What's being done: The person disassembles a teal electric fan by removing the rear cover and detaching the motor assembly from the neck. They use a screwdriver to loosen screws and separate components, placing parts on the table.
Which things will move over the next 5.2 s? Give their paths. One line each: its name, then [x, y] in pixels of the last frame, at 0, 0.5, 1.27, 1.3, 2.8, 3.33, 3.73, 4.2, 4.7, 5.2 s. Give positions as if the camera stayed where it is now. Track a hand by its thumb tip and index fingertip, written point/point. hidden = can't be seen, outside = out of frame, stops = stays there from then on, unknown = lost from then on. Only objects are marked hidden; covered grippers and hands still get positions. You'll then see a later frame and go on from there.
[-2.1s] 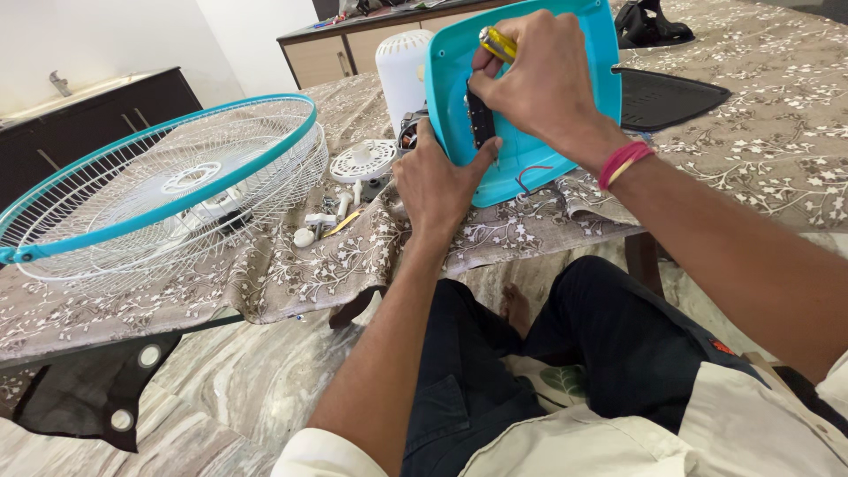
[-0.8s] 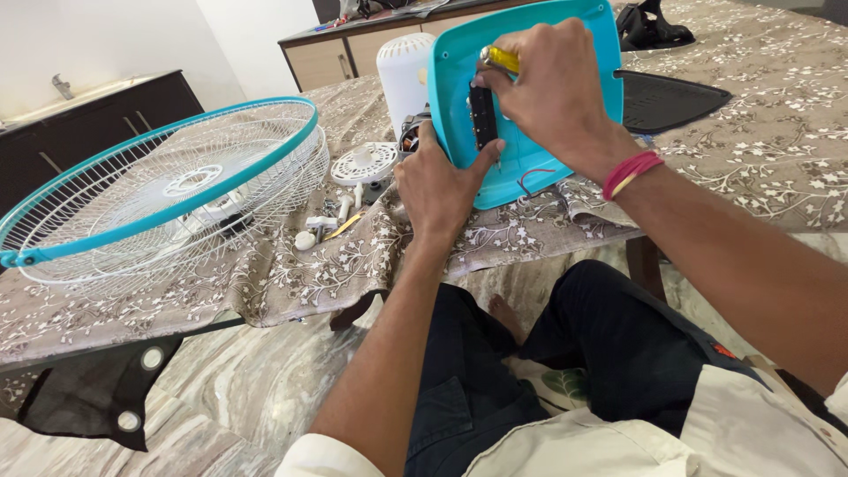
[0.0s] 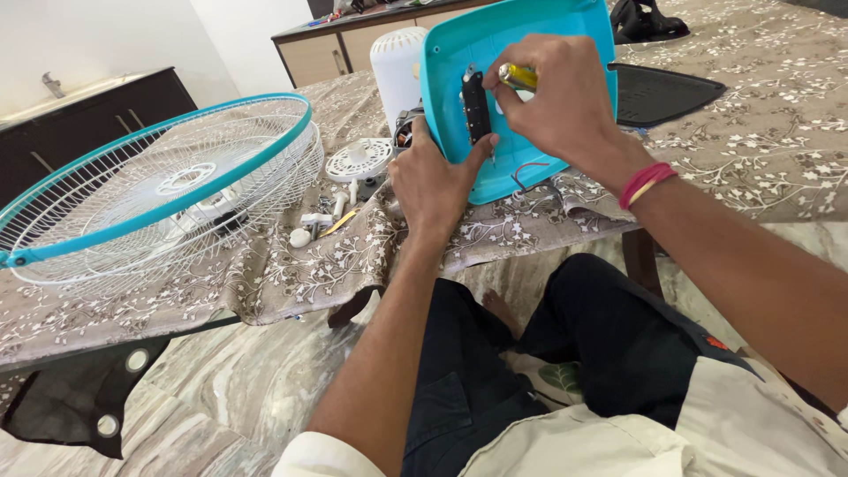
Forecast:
yellow screwdriver: [519, 77] [527, 81] [523, 371] [522, 370] [350, 104] [527, 53] [517, 64] [522, 49] [520, 80] [543, 92]
black switch block: [476, 110] [476, 110] [476, 110] [476, 110] [476, 110] [471, 114] [475, 115] [465, 105] [290, 92] [336, 183]
left hand: [500, 140]/[436, 135] [500, 140]/[437, 136] [498, 142]/[431, 135] [498, 142]/[432, 135] [482, 149]/[444, 141] [465, 115]/[414, 106] [452, 123]/[421, 93] [480, 122]/[446, 109] [314, 124]/[292, 115] [304, 195]/[315, 203]
right hand: [501, 88]/[494, 79] [505, 95]/[498, 84] [539, 390]/[521, 365] [539, 389]/[524, 367] [342, 127]/[340, 111] [494, 73]/[507, 70] [477, 98]/[492, 94] [472, 94]/[479, 91] [477, 108]/[481, 114] [507, 121]/[515, 127]

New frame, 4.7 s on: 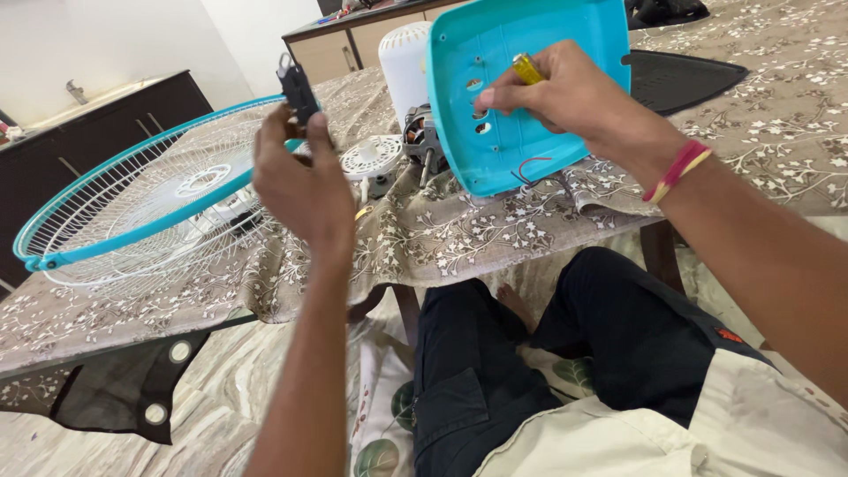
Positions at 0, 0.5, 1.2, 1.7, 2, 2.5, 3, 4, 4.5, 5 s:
yellow screwdriver: [527, 72] [551, 83] [603, 66] [632, 62] [623, 97] [618, 109] [618, 111] [605, 112] [596, 110] [590, 107]
black switch block: [298, 93] [346, 181] [336, 196] stops
white cylindrical capacitor: [524, 97] [524, 97] [524, 97] [540, 102] [532, 107] [532, 119] [532, 124] [533, 125] [526, 128] [527, 131]
left hand: [323, 123]/[301, 116] [315, 194]/[326, 202] [464, 126]/[462, 121] [541, 135]/[530, 84] [522, 132]/[521, 94] [526, 144]/[520, 89] [537, 158]/[526, 98] [526, 154]/[533, 98] [527, 154]/[527, 102] [529, 156]/[527, 103]
right hand: [484, 101]/[488, 107] [515, 113]/[523, 119] [581, 79]/[584, 86] [634, 36]/[633, 59] [612, 96]/[620, 93] [621, 96]/[623, 111] [621, 102]/[619, 107] [586, 110]/[602, 104] [579, 121]/[582, 101] [579, 102]/[595, 99]

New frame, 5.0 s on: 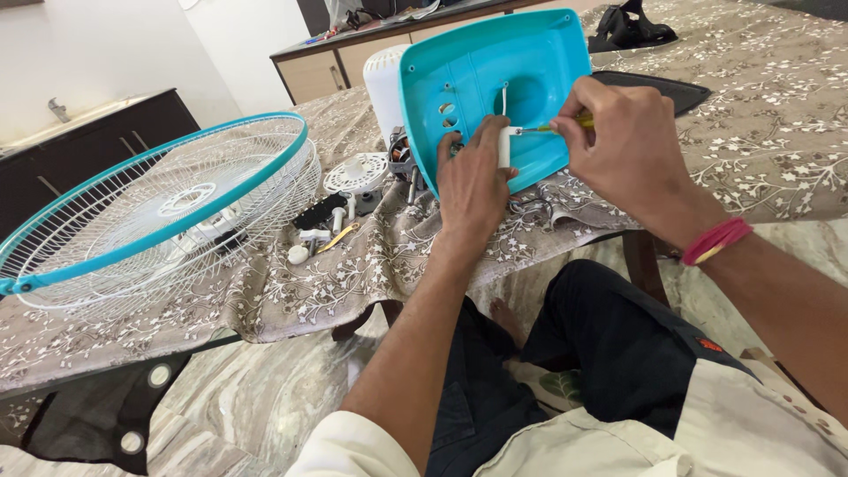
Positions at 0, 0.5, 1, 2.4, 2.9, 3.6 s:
yellow screwdriver: [562, 126] [562, 124] [564, 127] [600, 81] [554, 107] [546, 113]
left hand: [508, 171]/[504, 121] [510, 172]/[503, 122] [512, 171]/[503, 121] [530, 172]/[506, 120] stops
right hand: [551, 121]/[566, 119] [553, 131]/[565, 106] [568, 132]/[556, 130] [627, 58]/[641, 28] [518, 123]/[547, 131] [524, 138]/[527, 128]

